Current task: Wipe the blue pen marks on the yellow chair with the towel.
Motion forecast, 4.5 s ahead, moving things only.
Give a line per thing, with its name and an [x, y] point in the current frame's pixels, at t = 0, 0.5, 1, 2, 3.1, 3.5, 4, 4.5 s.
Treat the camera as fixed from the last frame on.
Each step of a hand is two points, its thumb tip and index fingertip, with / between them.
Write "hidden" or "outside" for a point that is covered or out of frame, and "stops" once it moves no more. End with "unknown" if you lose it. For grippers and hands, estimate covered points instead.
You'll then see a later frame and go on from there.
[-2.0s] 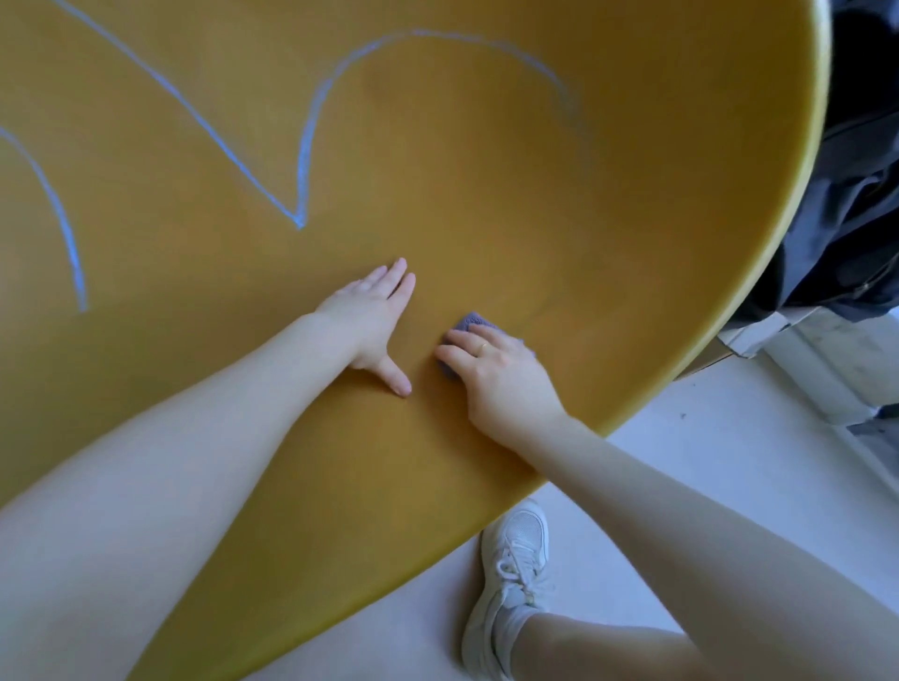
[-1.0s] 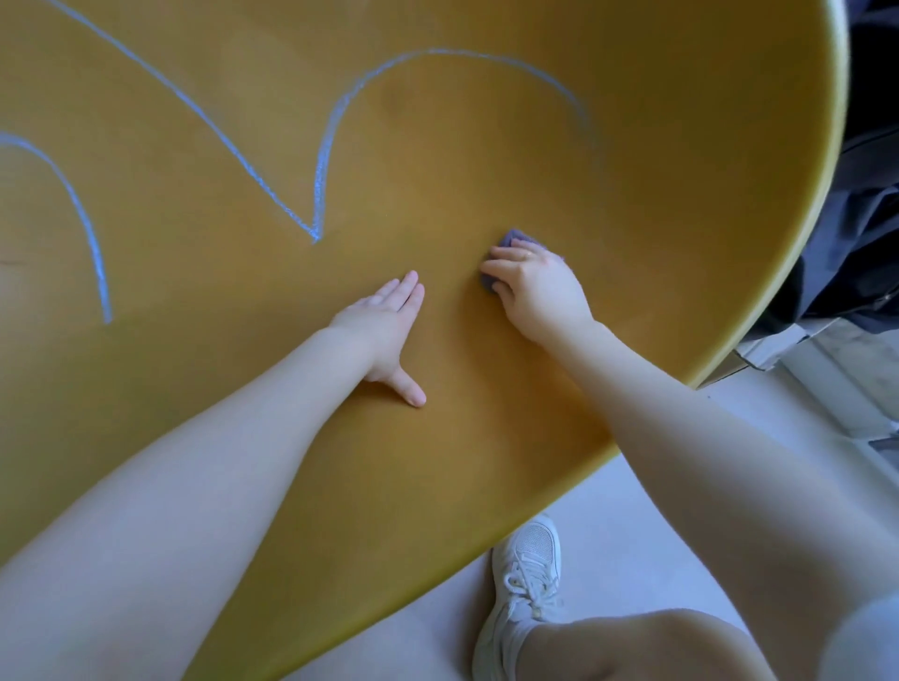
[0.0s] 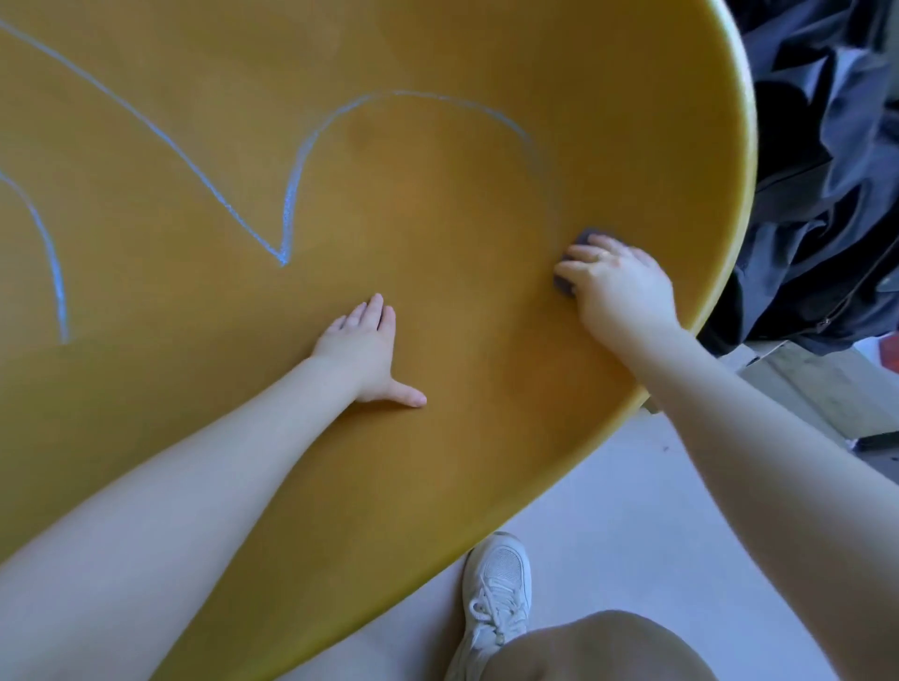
purple-gray towel: [582, 258] [487, 333] [520, 287] [527, 199] [515, 240] [604, 99] [501, 176] [466, 204]
left hand: [428, 397]/[390, 296] [450, 389]/[430, 275] [451, 388]/[429, 273] [464, 309]/[437, 214] [463, 306]/[434, 213] [464, 305]/[434, 214] [463, 307]/[432, 218] [446, 289]/[425, 191]
right hand: [578, 278]/[560, 284] [494, 365]/[475, 356] [503, 326]/[489, 323] [521, 246]/[521, 235] [514, 260]/[510, 247] [615, 109]/[611, 107] [519, 188]/[514, 184] [461, 240]/[454, 225]

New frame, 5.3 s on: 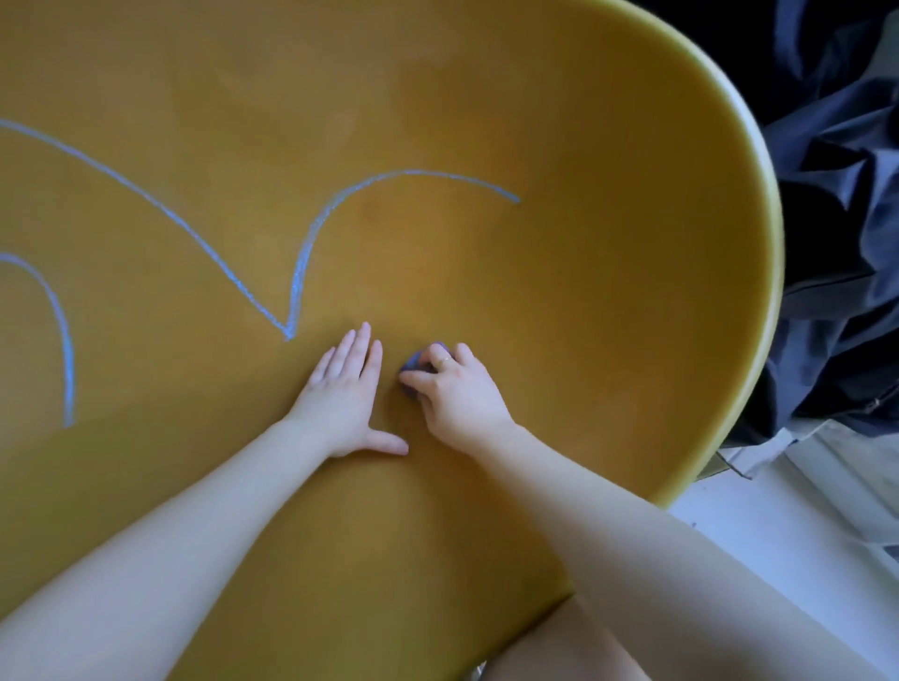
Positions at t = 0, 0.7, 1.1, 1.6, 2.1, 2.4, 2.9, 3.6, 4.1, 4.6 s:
purple-gray towel: [417, 369] [447, 513] [575, 415] [471, 469] [422, 431] [419, 418] [454, 424] [500, 309] [451, 337] [453, 297]
left hand: [412, 442]/[378, 331] [401, 502]/[398, 397] [424, 517]/[436, 437] [418, 426]/[447, 421] [405, 412]/[408, 395] [374, 375]/[383, 376] [416, 368]/[423, 358] [424, 343]/[418, 317] [406, 388]/[394, 299] [406, 392]/[397, 290]
right hand: [426, 394]/[410, 389] [452, 540]/[437, 533] [571, 461]/[559, 447] [488, 449]/[461, 434] [434, 422]/[445, 409] [488, 428]/[472, 418] [493, 413]/[484, 393] [511, 336]/[515, 318] [462, 369]/[427, 333] [428, 333]/[427, 310]

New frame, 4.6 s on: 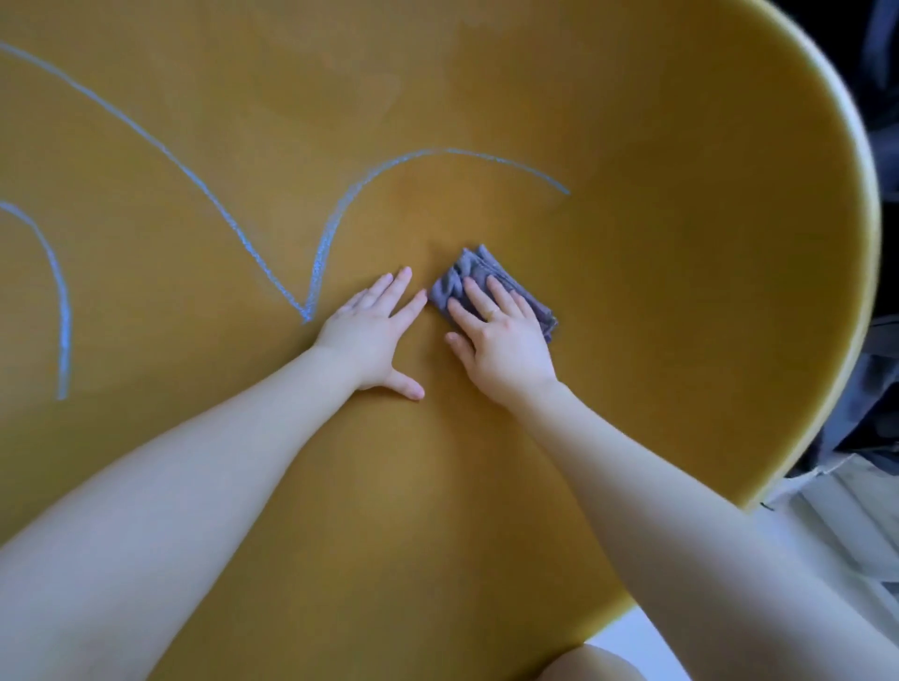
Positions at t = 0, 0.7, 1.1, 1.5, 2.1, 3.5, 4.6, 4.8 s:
purple-gray towel: [486, 292] [509, 226] [597, 127] [483, 210] [479, 168] [478, 59] [659, 179] [620, 314]
left hand: [427, 390]/[426, 279] [428, 386]/[429, 277] [427, 387]/[427, 277] [427, 341]/[422, 255] [405, 247]/[397, 98] [408, 244]/[400, 94] [508, 282]/[520, 161] [518, 301]/[531, 185]
right hand: [457, 329]/[455, 303] [466, 259]/[471, 212] [570, 175]/[584, 107] [457, 259]/[464, 205] [446, 207]/[460, 159] [476, 103]/[457, 64] [629, 219]/[630, 185] [603, 352]/[592, 327]

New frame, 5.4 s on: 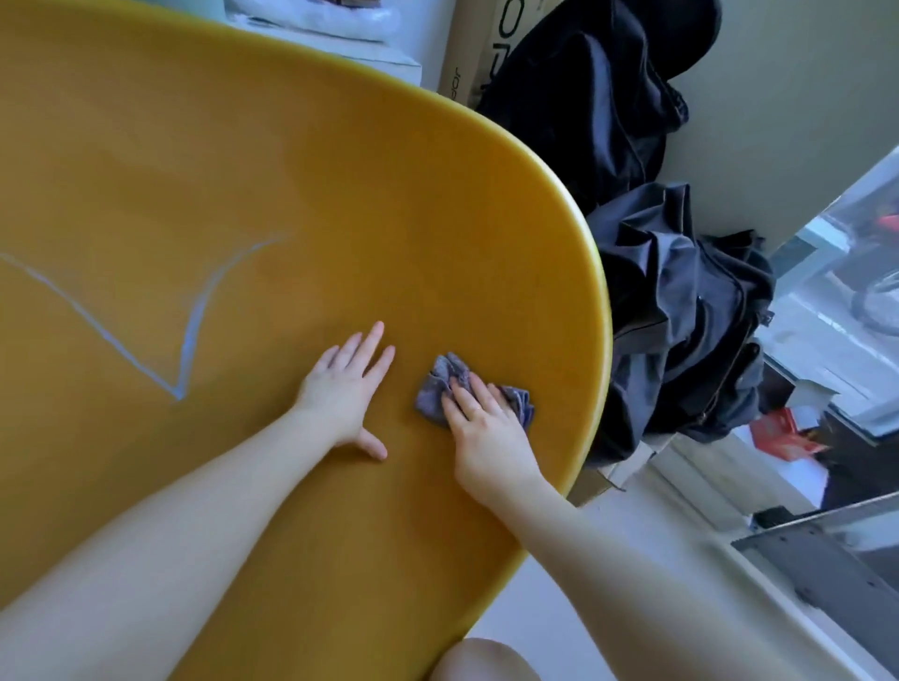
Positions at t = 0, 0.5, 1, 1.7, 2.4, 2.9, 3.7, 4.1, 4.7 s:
purple-gray towel: [469, 395] [427, 252] [254, 272] [208, 146] [222, 129] [231, 186] [244, 266] [174, 363] [162, 364]
left hand: [391, 451]/[395, 336] [258, 343]/[229, 225] [210, 325]/[193, 190] [85, 265]/[57, 84] [92, 267]/[60, 91] unknown
right hand: [458, 420]/[445, 374] [421, 270]/[416, 220] [264, 300]/[234, 270] [226, 181]/[193, 132] [227, 161]/[195, 122] unknown

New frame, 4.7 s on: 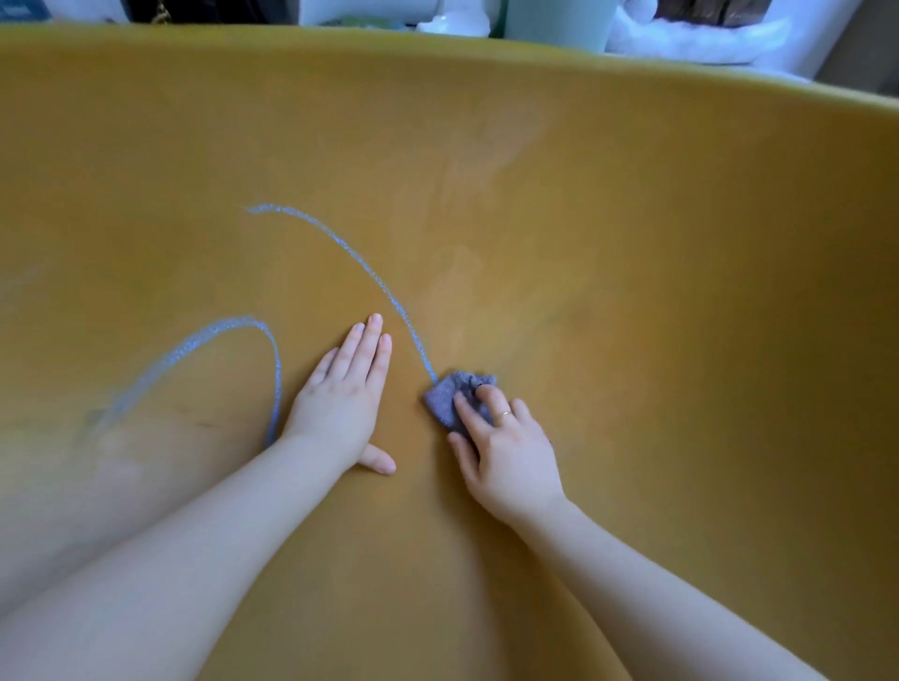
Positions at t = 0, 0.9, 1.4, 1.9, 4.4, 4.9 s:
purple-gray towel: [464, 403] [551, 302] [460, 459] [481, 419] [489, 314] [360, 328]
left hand: [403, 463]/[382, 324] [404, 461]/[384, 326] [405, 467]/[382, 327] [401, 466]/[383, 328] [392, 555]/[376, 401] [294, 451]/[294, 385]
right hand: [459, 428]/[463, 400] [519, 352]/[537, 294] [442, 524]/[437, 471] [466, 473]/[456, 418] [496, 358]/[459, 320] [367, 378]/[339, 333]

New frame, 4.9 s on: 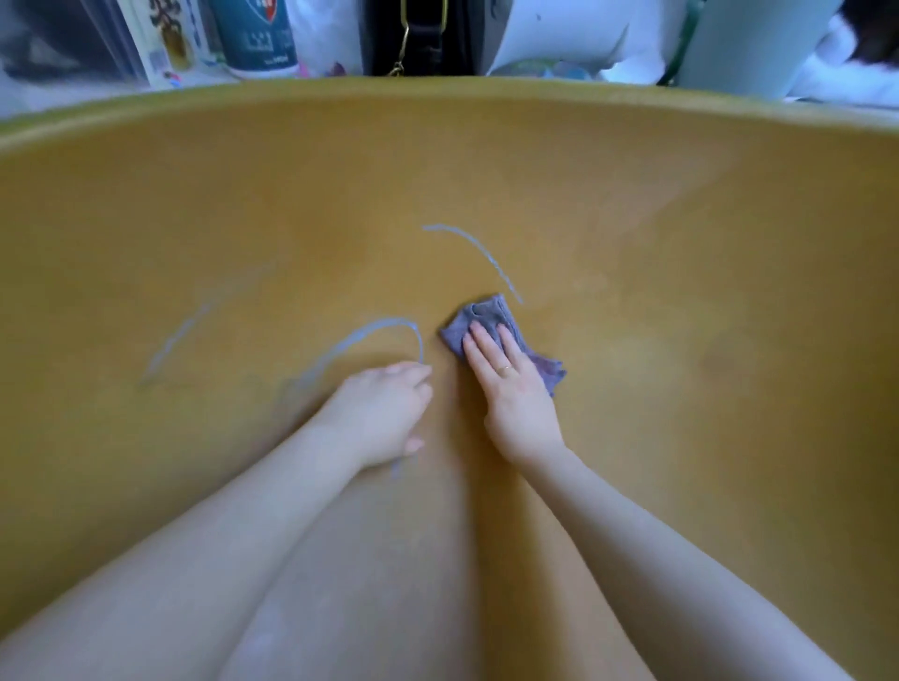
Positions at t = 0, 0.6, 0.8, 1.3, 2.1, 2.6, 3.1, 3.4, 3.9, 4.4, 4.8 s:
purple-gray towel: [496, 340] [487, 319] [480, 264] [531, 273] [599, 170] [590, 156] [569, 183] [767, 164] [616, 190] [530, 306] [721, 210]
left hand: [430, 439]/[433, 381] [395, 380]/[386, 236] [397, 385]/[364, 235] [398, 376]/[365, 237] [411, 353]/[380, 223] [485, 305]/[452, 155] [492, 306]/[459, 163] [494, 304]/[455, 162] [497, 302]/[460, 163] [488, 307]/[468, 174] [514, 395]/[495, 268]
right hand: [498, 386]/[474, 341] [483, 357]/[453, 320] [468, 301]/[447, 265] [533, 310]/[495, 278] [591, 224]/[564, 167] [592, 203]/[560, 160] [550, 227]/[532, 173] [729, 243]/[734, 154] [603, 239]/[590, 185] [523, 348]/[501, 295] [695, 267]/[678, 210]

